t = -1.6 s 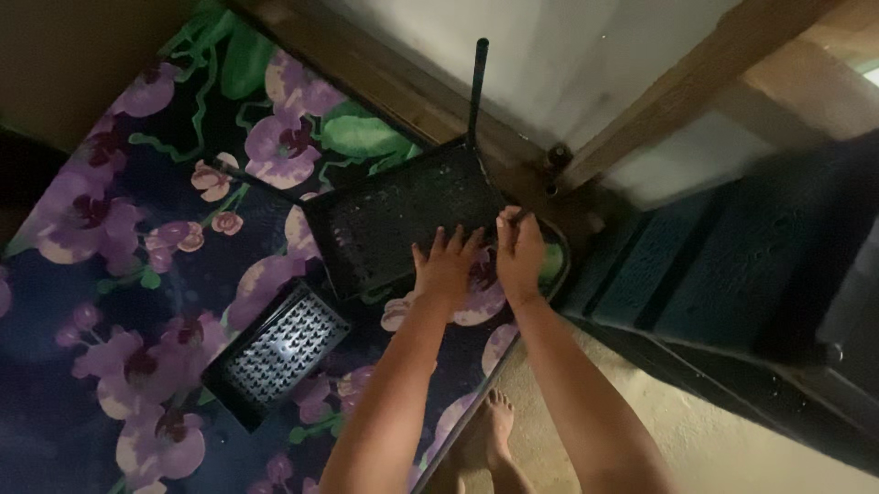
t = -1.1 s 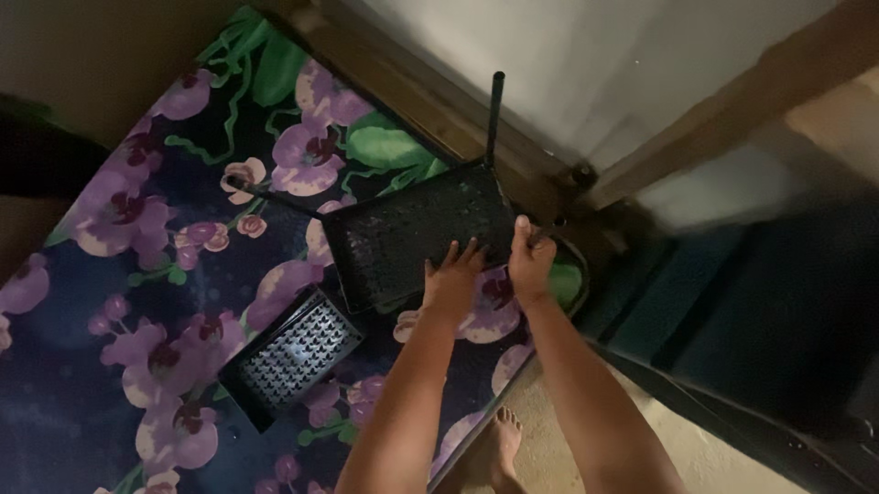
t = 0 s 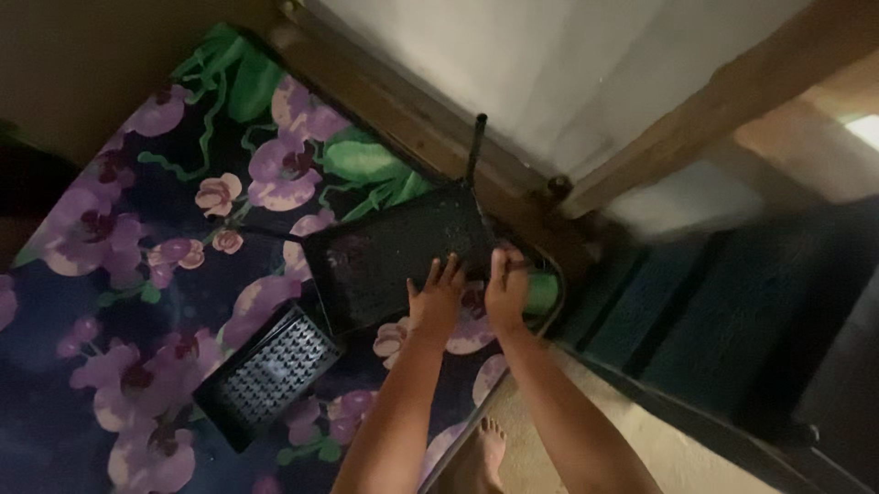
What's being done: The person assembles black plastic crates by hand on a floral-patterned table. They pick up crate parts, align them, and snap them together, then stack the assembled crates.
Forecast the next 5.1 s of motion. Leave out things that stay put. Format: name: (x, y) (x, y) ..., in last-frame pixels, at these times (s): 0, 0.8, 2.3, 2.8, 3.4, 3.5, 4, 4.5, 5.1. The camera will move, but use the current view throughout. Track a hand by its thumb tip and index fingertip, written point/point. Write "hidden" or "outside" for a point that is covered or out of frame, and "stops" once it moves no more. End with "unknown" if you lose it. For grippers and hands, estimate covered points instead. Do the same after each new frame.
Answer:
black plastic rod: (510, 262) (524, 260) (530, 271) (518, 251) (473, 253) (444, 262) (303, 323) (267, 376) (296, 376)
left hand: (450, 299)/(464, 264) (450, 304)/(463, 268) (459, 298)/(473, 266) (460, 298)/(469, 271) (447, 296)/(444, 253) (416, 291)/(394, 249) (260, 330)/(238, 324) (212, 420)/(199, 415) (270, 401)/(259, 409)
right hand: (494, 254)/(492, 264) (502, 243)/(504, 270) (509, 256)/(507, 267) (508, 234)/(511, 265) (466, 252)/(465, 251) (448, 260)/(451, 254) (354, 316)/(365, 300) (312, 344)/(319, 329) (330, 356)/(345, 337)

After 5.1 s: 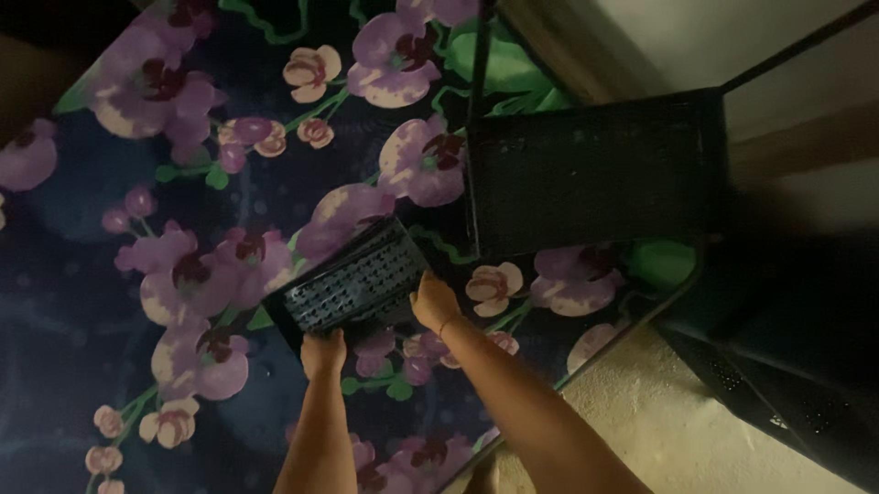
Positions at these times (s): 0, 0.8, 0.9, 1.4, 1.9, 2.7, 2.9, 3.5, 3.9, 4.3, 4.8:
black plastic rod: (803, 44) (803, 44) (803, 44) (803, 44) (758, 90) (780, 92) (785, 85) (772, 98) (781, 92) (814, 70) (729, 114)
left hand: (337, 328)/(322, 332) (354, 271)/(332, 261) (379, 256)/(354, 239) (615, 238)/(598, 185) (634, 246)/(628, 183) (627, 250)/(628, 184) (630, 247)/(632, 181) (629, 249)/(629, 184) (630, 250)/(632, 186) (628, 248)/(633, 183) (618, 237)/(621, 184)
right hand: (411, 294)/(428, 276) (449, 308)/(451, 289) (482, 303)/(480, 287) (689, 200)/(693, 192) (690, 133)/(696, 123) (719, 83)/(682, 130) (715, 90)/(685, 111) (705, 108)/(693, 120) (716, 90)/(688, 125) (714, 89)/(700, 133) (655, 151)/(647, 156)

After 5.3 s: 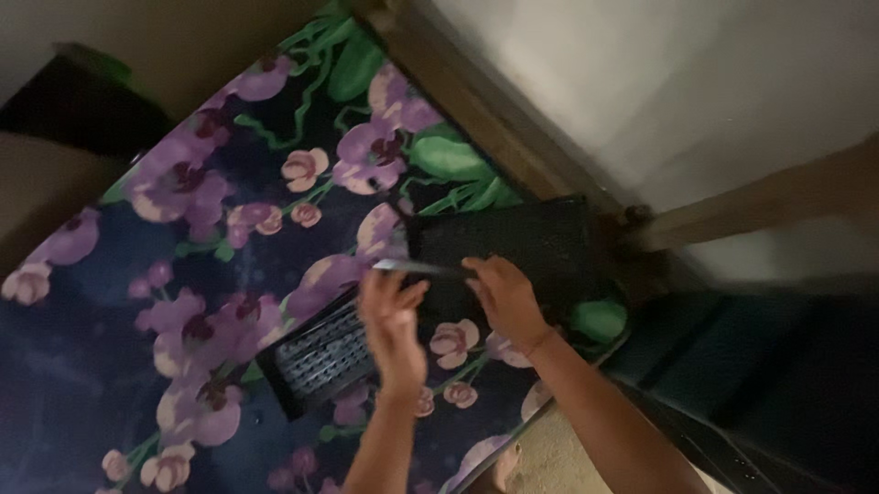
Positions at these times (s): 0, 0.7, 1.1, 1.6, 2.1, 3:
black plastic rod: (433, 269) (313, 367) (328, 363) (327, 354) hidden hidden
black plastic rod: (393, 203) (393, 203) (393, 203) (393, 203) (393, 203) (492, 205)
left hand: (404, 310)/(377, 274) (279, 392)/(270, 388) (307, 389)/(307, 391) (317, 375)/(312, 369) (355, 298)/(356, 284) (469, 291)/(418, 231)
right hand: (473, 281)/(469, 263) (368, 346)/(357, 336) (374, 346)/(370, 342) (370, 341)/(372, 338) (362, 338)/(366, 332) (438, 234)/(434, 236)

